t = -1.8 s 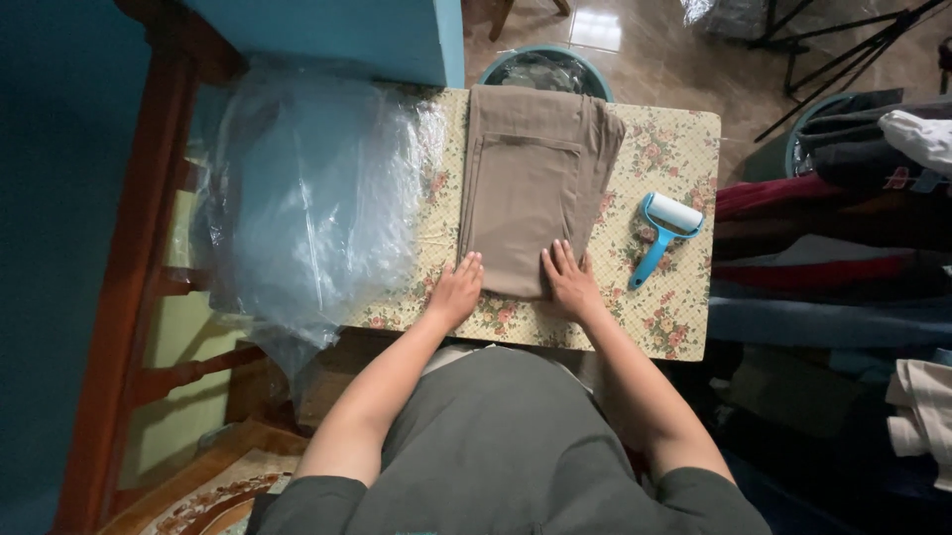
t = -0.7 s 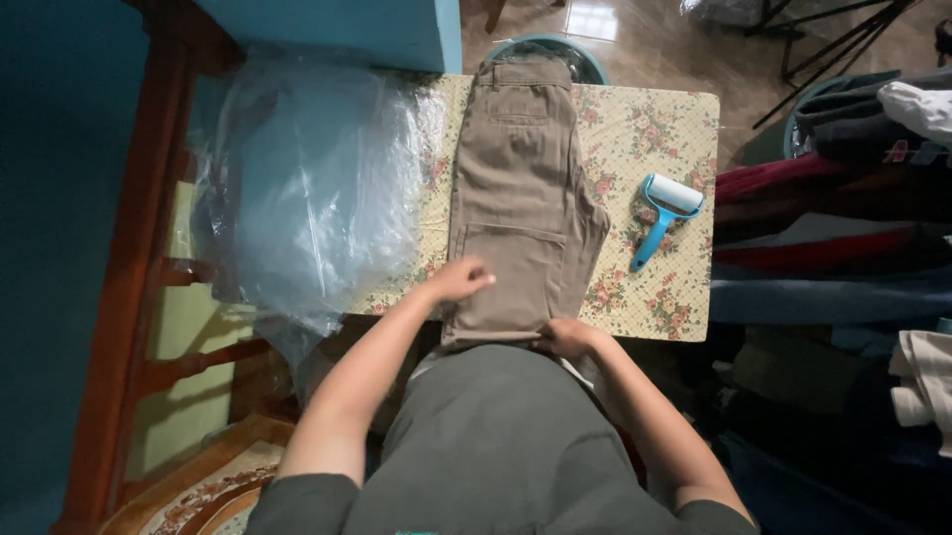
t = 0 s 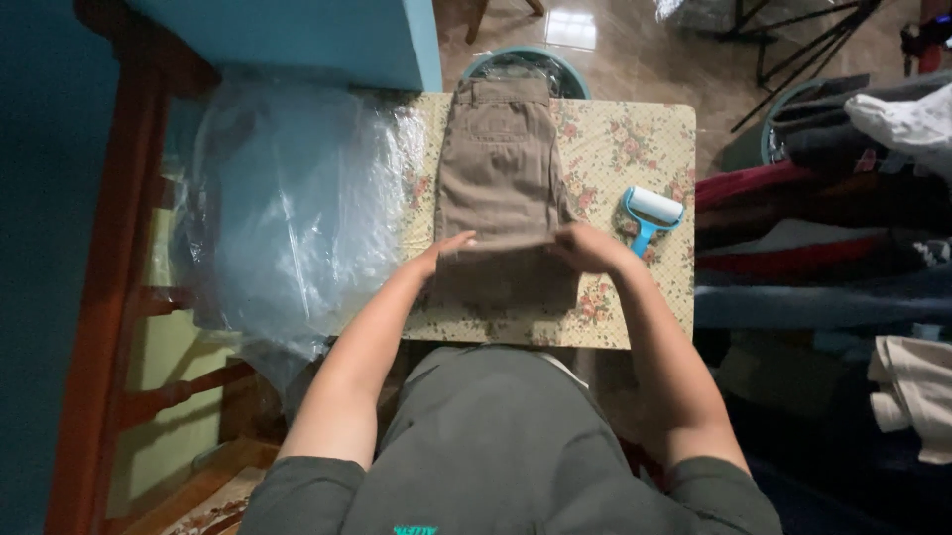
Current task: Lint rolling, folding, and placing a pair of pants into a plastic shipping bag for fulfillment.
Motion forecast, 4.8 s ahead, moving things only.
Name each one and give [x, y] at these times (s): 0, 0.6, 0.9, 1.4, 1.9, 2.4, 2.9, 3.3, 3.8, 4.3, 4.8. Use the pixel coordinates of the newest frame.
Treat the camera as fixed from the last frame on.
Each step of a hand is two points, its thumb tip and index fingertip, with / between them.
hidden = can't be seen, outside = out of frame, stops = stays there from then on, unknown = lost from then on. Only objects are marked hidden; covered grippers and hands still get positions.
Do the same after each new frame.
blue lint roller: [649, 223] [649, 223] [649, 223] [649, 223] [649, 223] [649, 223] [599, 218] [526, 233] [544, 173] [476, 238] [467, 188]
left hand: [476, 249]/[475, 237] [448, 199]/[444, 217] [465, 250]/[447, 249] [458, 240]/[435, 229] [473, 257]/[471, 226] [467, 257]/[449, 225] [521, 313]/[534, 276] [505, 313]/[504, 291] [512, 309]/[513, 284] [483, 315]/[483, 295] [483, 319]/[491, 279]
right hand: [546, 250]/[556, 253] [534, 169]/[541, 166] [536, 171]/[542, 165] [541, 183]/[552, 154] [487, 248]/[497, 212] [570, 246]/[588, 229] [574, 248]/[596, 236] [519, 259]/[529, 255] [531, 202]/[548, 191] [470, 267]/[481, 260] [459, 218]/[474, 207]

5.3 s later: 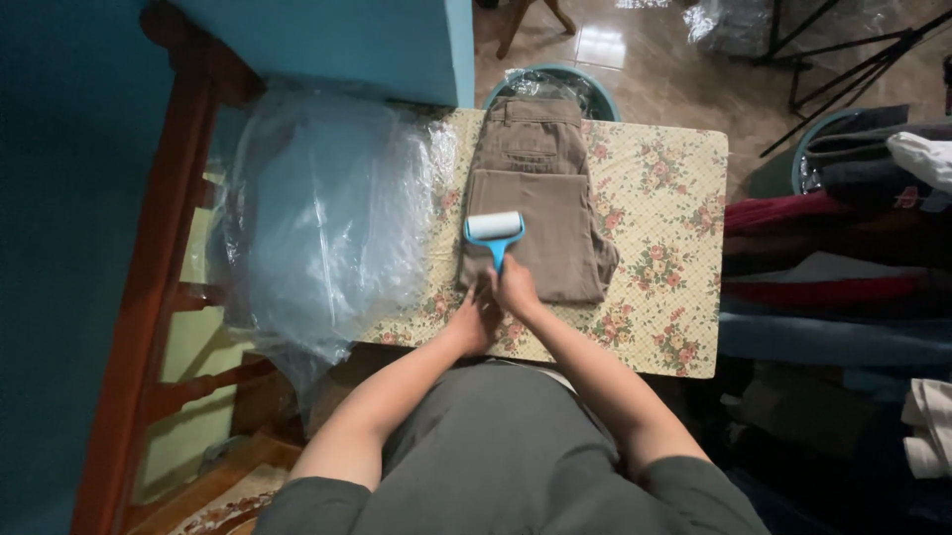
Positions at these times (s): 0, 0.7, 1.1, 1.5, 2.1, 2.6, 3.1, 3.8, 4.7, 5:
brown pants: [533, 202] [533, 202] [533, 202] [533, 202] [522, 233] [524, 264] [532, 236] [539, 223] stops
blue lint roller: [495, 242] [639, 217] [679, 251] stops
left hand: [500, 335]/[503, 310] [494, 307]/[509, 283] [505, 307]/[502, 267] [498, 301]/[511, 266] [488, 306]/[477, 311] [497, 252]/[497, 257] [491, 235]/[488, 241] [484, 217]/[471, 237] [507, 242]/[504, 217] [489, 233]/[460, 212]
right hand: [488, 270]/[501, 266] [622, 244]/[638, 240] [649, 266]/[684, 251] [538, 299]/[566, 253] [592, 311]/[578, 306] [589, 324]/[585, 324] [592, 198]/[600, 199] [546, 241]/[562, 205] [532, 245]/[558, 210] [547, 239]/[584, 210]

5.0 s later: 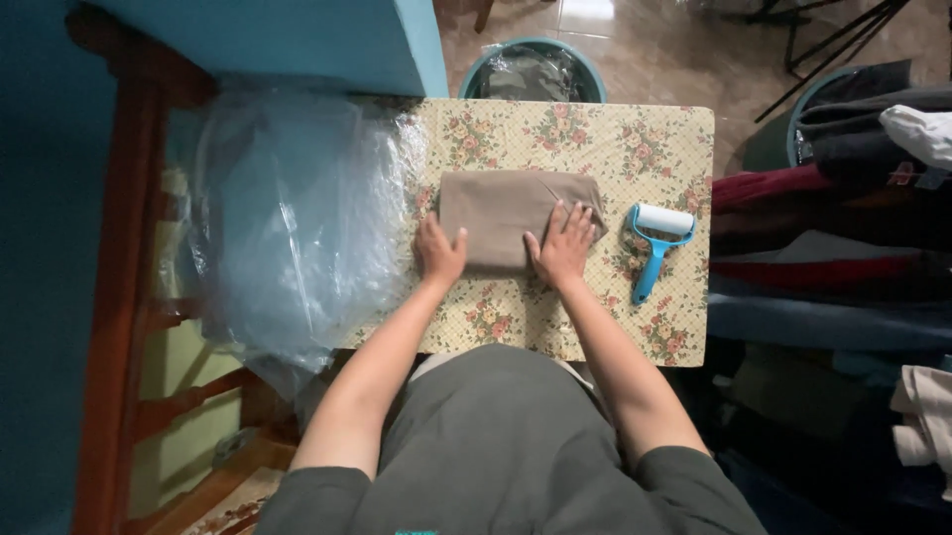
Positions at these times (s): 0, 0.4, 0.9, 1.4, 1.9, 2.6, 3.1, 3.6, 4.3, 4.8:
blue lint roller: [659, 241] [659, 241] [659, 241] [659, 241] [658, 242] [572, 221] [538, 229] [506, 192] [468, 217] [495, 216]
left hand: [464, 230]/[432, 210] [454, 199]/[451, 196] [466, 224]/[446, 216] [491, 269]/[497, 233] [501, 291]/[513, 248] [518, 309]/[540, 269] [490, 297]/[492, 257] [476, 304]/[488, 254] [474, 305]/[471, 266] [485, 308]/[489, 270]
right hand: [524, 234]/[560, 201] [510, 243]/[540, 199] [512, 272]/[522, 212] [507, 267]/[529, 219] [631, 269]/[683, 257] [565, 256]/[574, 251] [528, 274]/[545, 265] [504, 225]/[513, 213] [465, 251]/[475, 246] [487, 257]/[502, 242]

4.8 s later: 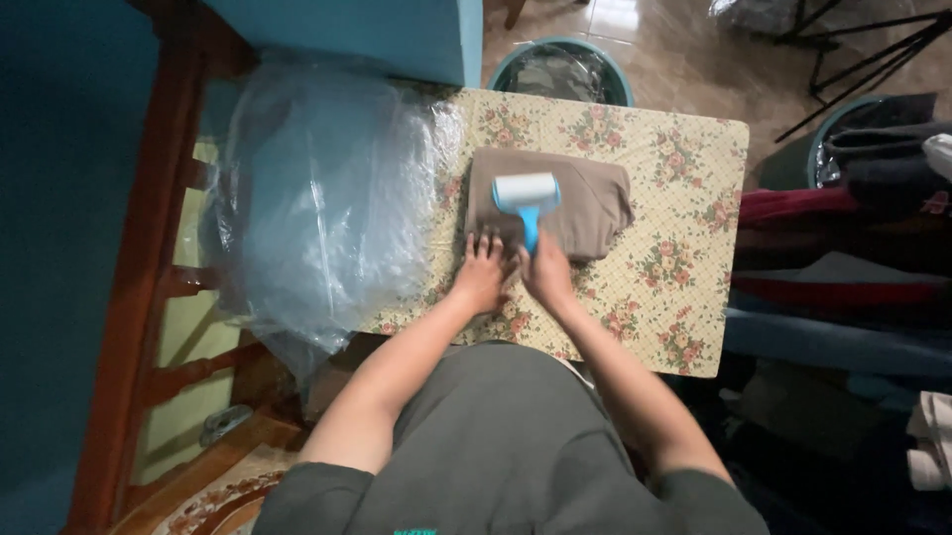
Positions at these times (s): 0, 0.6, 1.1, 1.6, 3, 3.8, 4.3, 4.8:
blue lint roller: [528, 208] [567, 184] [579, 257] [666, 220] [672, 234] [669, 230] [587, 217] [583, 181]
left hand: [510, 300]/[516, 262] [515, 295]/[533, 256] [514, 283]/[532, 256] [481, 254]/[495, 224] [487, 244]/[461, 213] [534, 286]/[559, 265] [530, 300]/[549, 257] [524, 290]/[538, 261]
right hand: [516, 248]/[531, 235] [561, 218]/[572, 209] [567, 292]/[578, 282] [642, 254]/[663, 246] [578, 240]/[578, 249] [642, 261]/[657, 254] [578, 253]/[595, 236] [575, 216]/[591, 196]

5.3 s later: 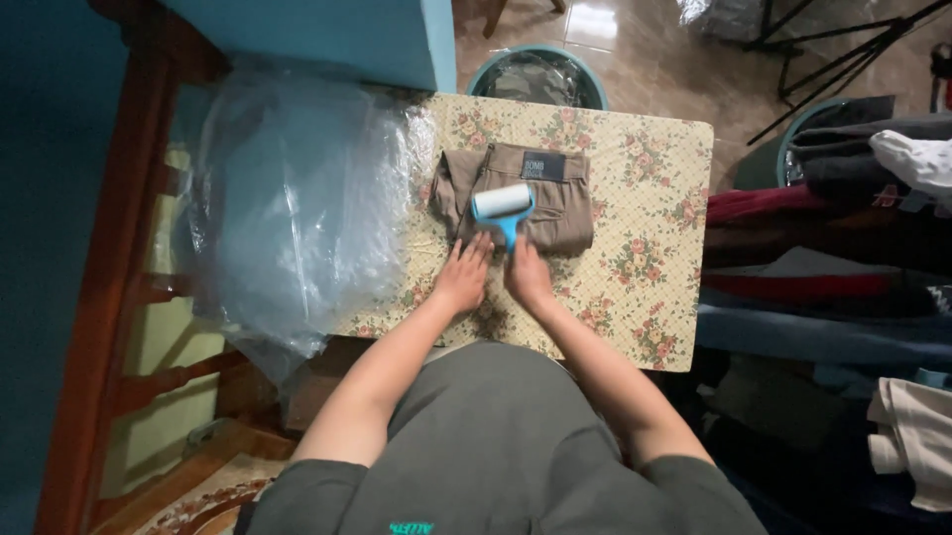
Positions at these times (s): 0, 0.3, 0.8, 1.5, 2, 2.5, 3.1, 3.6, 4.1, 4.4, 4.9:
blue lint roller: [506, 217] [504, 168] [475, 222] [661, 191] [661, 203] stops
left hand: [480, 288]/[491, 245] [476, 290]/[481, 252] [481, 288]/[479, 260] [480, 247]/[475, 209] [509, 240]/[522, 200] [492, 231]/[490, 196] [470, 251]/[464, 231] [314, 288]/[300, 280] [303, 316]/[287, 306] [306, 320]/[286, 305] [298, 321]/[295, 311]
right hand: [507, 260]/[518, 236] [502, 200]/[511, 192] [476, 260]/[488, 245] [640, 221]/[661, 212] [540, 214]/[564, 180] [560, 209]/[588, 184] [541, 234]/[547, 212] [363, 270]/[347, 237] [302, 315]/[274, 290] [318, 295]/[300, 278] [324, 301]/[326, 296]

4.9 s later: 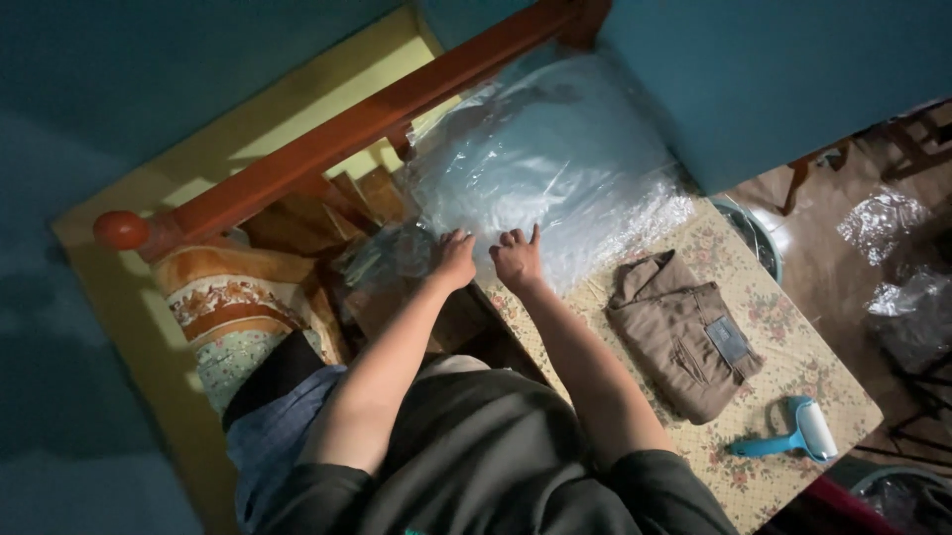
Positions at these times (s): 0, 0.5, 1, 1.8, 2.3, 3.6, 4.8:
brown pants: [683, 336] [683, 336] [683, 336] [683, 336] [683, 336] [654, 354] [704, 403]
clear plastic bag: [528, 186] [531, 201] [615, 291] [689, 353] [683, 355] [654, 334] [668, 345]
left hand: [468, 255]/[472, 246] [492, 214]/[463, 208] [628, 303]/[637, 300] [678, 283]/[676, 282] [679, 361]/[665, 343] [674, 284]/[662, 281] [706, 287]/[704, 285]
right hand: [492, 258]/[495, 255] [539, 278]/[542, 278] [646, 368]/[697, 347] [731, 402]/[729, 392] [725, 347]/[704, 356] [674, 365]/[693, 360] [719, 430]/[724, 419]

